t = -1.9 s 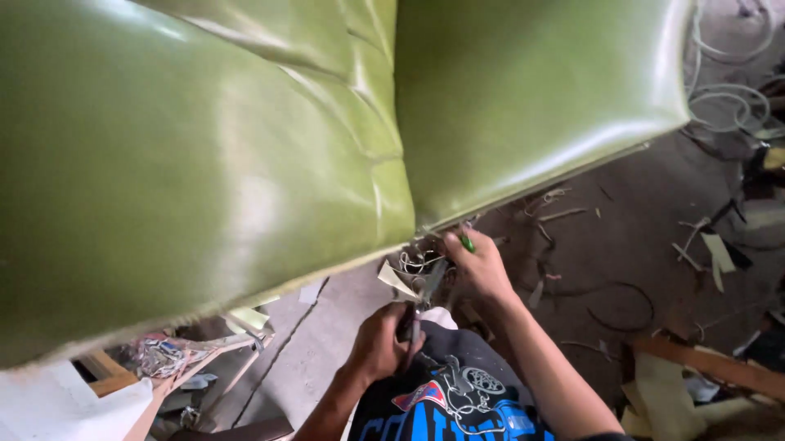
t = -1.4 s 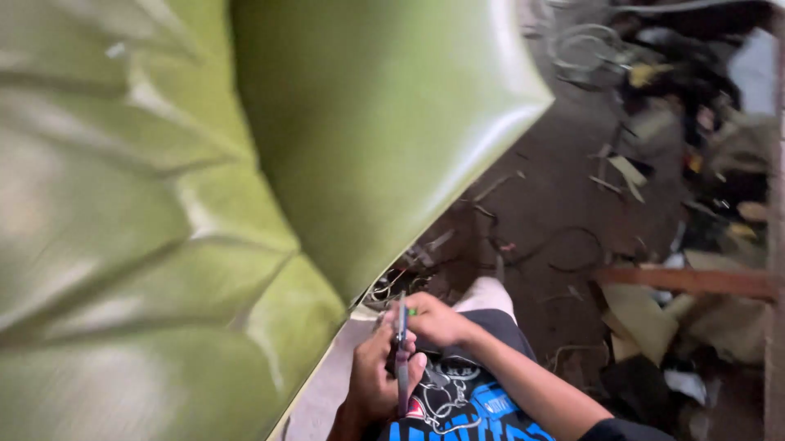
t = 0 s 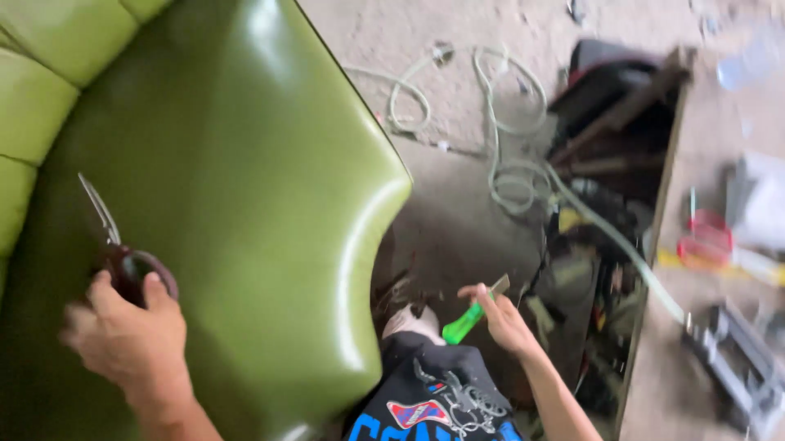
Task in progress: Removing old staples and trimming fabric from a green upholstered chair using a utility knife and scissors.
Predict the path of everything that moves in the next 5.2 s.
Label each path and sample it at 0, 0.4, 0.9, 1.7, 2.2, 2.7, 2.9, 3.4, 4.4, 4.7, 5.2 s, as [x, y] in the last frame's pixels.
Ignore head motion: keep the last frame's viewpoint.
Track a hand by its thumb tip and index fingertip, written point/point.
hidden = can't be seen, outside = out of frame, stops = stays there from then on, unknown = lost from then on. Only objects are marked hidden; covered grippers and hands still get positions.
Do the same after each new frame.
green utility knife: [472, 315] [427, 194] [371, 143] [306, 49] [302, 24] [307, 71] [309, 87] [304, 70] [325, 109] [331, 96] [333, 92]
left hand: [154, 280]/[109, 280] [420, 205]/[395, 185] [383, 153]/[367, 153] [312, 45]/[310, 60] [313, 35]/[308, 39] [295, 28]/[304, 26] [315, 39]/[326, 43] [313, 26]/[328, 26] [322, 62]/[330, 58] [317, 44]/[329, 45] [311, 35]/[320, 31]
right hand: [481, 286]/[459, 298] [429, 167]/[420, 188] [397, 102]/[396, 120] [315, 27]/[320, 35] [302, 7]/[312, 21] outside/[310, 19] [293, 2]/[307, 15] [299, 5]/[307, 14] [301, 7]/[311, 18] [304, 10]/[313, 21] [304, 15]/[315, 28]

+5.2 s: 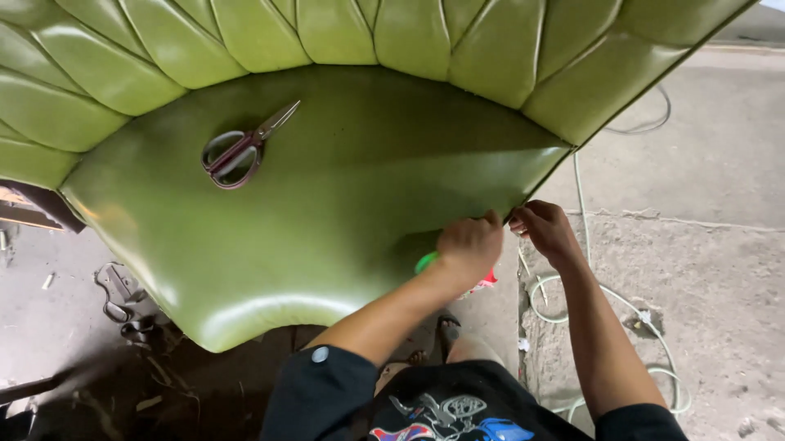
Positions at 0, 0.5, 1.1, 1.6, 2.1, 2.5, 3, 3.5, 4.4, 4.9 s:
green utility knife: [429, 261] [440, 256] [444, 250] [446, 259] [412, 282] [418, 274] [422, 273] [417, 283] [407, 281] [415, 283]
left hand: [478, 228]/[485, 234] [501, 225]/[494, 226] [499, 220]/[503, 232] [492, 238]/[500, 252] [468, 246]/[473, 254] [474, 239]/[477, 246] [483, 242]/[481, 248] [469, 253]/[473, 257] [468, 244]/[471, 255] [477, 245]/[478, 251]
right hand: [513, 209]/[513, 219] [512, 210]/[510, 214] [515, 213]/[516, 219] [520, 219]/[517, 225] [497, 229]/[502, 236] [503, 229]/[502, 236] [500, 230]/[503, 237] [501, 231]/[502, 238] [504, 238]/[497, 241] [503, 222]/[505, 233]

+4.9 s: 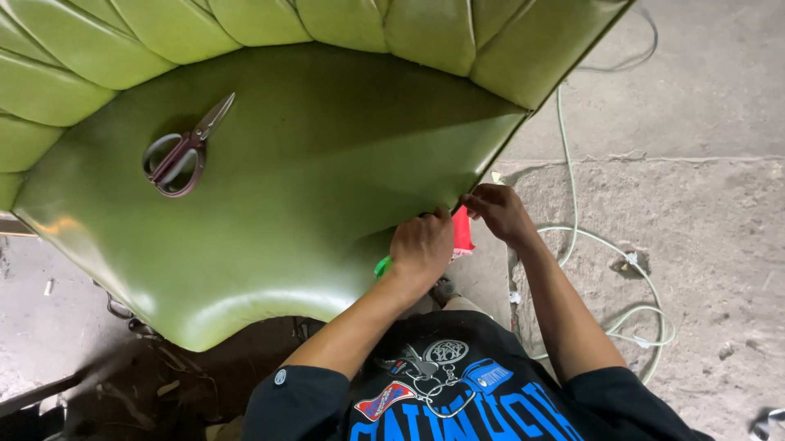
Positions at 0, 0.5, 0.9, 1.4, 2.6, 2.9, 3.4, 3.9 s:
maroon-handled scissors: [190, 145] [190, 145] [190, 145] [190, 145] [190, 145] [189, 145] [198, 161] [214, 283]
green utility knife: [384, 266] [392, 270] [361, 293] [390, 299] [283, 151] [292, 198] stops
left hand: [436, 226]/[438, 231] [436, 234]/[440, 236] [391, 272]/[388, 272] [394, 304]/[394, 282] [302, 168]/[279, 140] [207, 178]/[181, 155] [199, 195]/[180, 176] [243, 309]/[226, 298]
right hand: [462, 199]/[466, 209] [463, 199]/[465, 207] [439, 215]/[453, 222] [436, 239]/[444, 238] [433, 239]/[436, 247] [423, 248]/[428, 253] [421, 254]/[423, 260] [428, 256]/[428, 265]

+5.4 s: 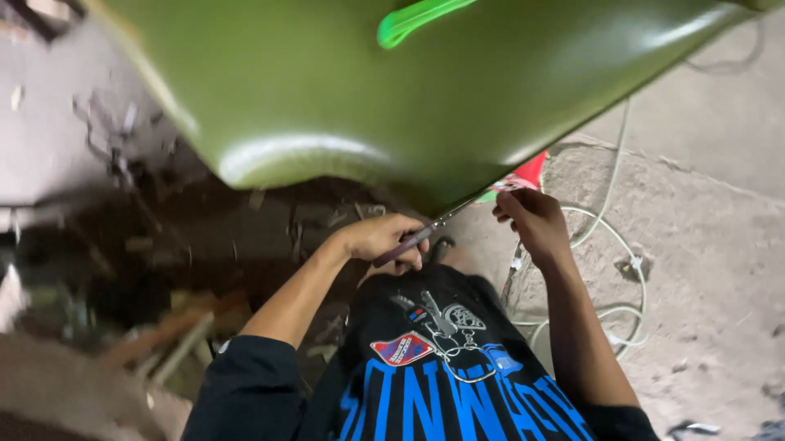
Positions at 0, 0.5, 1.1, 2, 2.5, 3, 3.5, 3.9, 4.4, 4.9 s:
maroon-handled scissors: [427, 232] [416, 277] [424, 235] [416, 232] [421, 231] [423, 228] [418, 227] [422, 226] stops
left hand: [419, 267]/[422, 256] [446, 292]/[429, 282] [414, 240]/[398, 227] [392, 242]/[397, 231] [393, 239]/[399, 230] [396, 229]/[393, 217] [396, 229]/[397, 227] [394, 230]/[395, 223] [392, 230]/[386, 211] [398, 226]/[393, 210]
right hand: [497, 195]/[496, 205] [467, 242]/[450, 229] [486, 217]/[438, 181] [465, 201]/[443, 192] [461, 199]/[442, 190] [462, 197]/[440, 191] [455, 195]/[438, 185] [472, 211]/[466, 195] [441, 222]/[437, 223] [435, 216]/[432, 226]

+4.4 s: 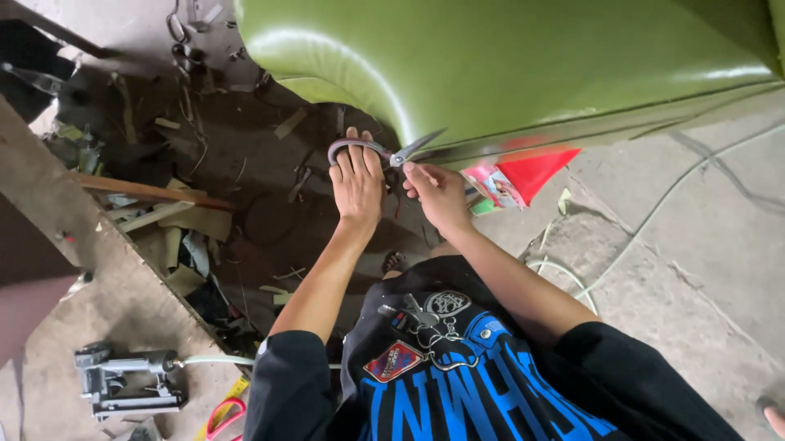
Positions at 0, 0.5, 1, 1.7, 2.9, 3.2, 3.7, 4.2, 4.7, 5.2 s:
maroon-handled scissors: [388, 162] [388, 162] [391, 156] [399, 157] [396, 166] [398, 162] [400, 157] [406, 157] [411, 158] [415, 157]
thin strip of green upholstery trim: [426, 174] [424, 171] [422, 169] hidden hidden hidden [420, 158] [433, 159] [440, 165] [447, 173]
left hand: [363, 157]/[364, 134] [369, 155]/[372, 140] [368, 152]/[376, 132] [373, 152]/[382, 130] [372, 164]/[370, 151] [372, 159]/[373, 138] [379, 149]/[381, 136] [379, 153]/[382, 133] [382, 154]/[385, 135] [392, 157]/[395, 145]
right hand: [408, 167]/[406, 171] [406, 161]/[400, 171] [404, 162]/[398, 172] [414, 172]/[406, 184] [413, 162]/[410, 175] [415, 164]/[411, 177] [415, 164]/[409, 177] [420, 171]/[418, 186] [425, 181]/[423, 195] [435, 192]/[434, 206]

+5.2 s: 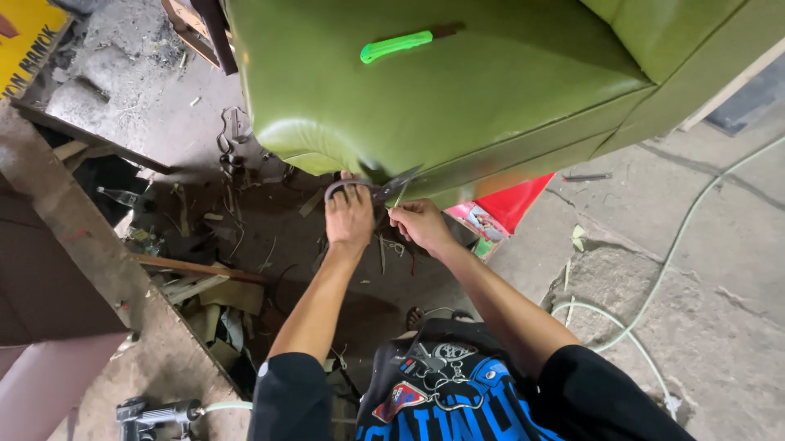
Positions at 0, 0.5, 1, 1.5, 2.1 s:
maroon-handled scissors: [377, 192] [385, 191] [378, 198] [382, 108] [413, 96]
thin strip of green upholstery trim: [399, 198] [404, 201] [429, 210] [418, 202] hidden
left hand: [356, 193]/[357, 184] [365, 187]/[366, 181] [362, 218]/[365, 195] [375, 131]/[367, 104] [401, 66]/[398, 42]
right hand: [391, 215]/[393, 226] [394, 221]/[397, 231] [425, 230]/[430, 249] [427, 222]/[428, 232] [469, 200]/[488, 192]

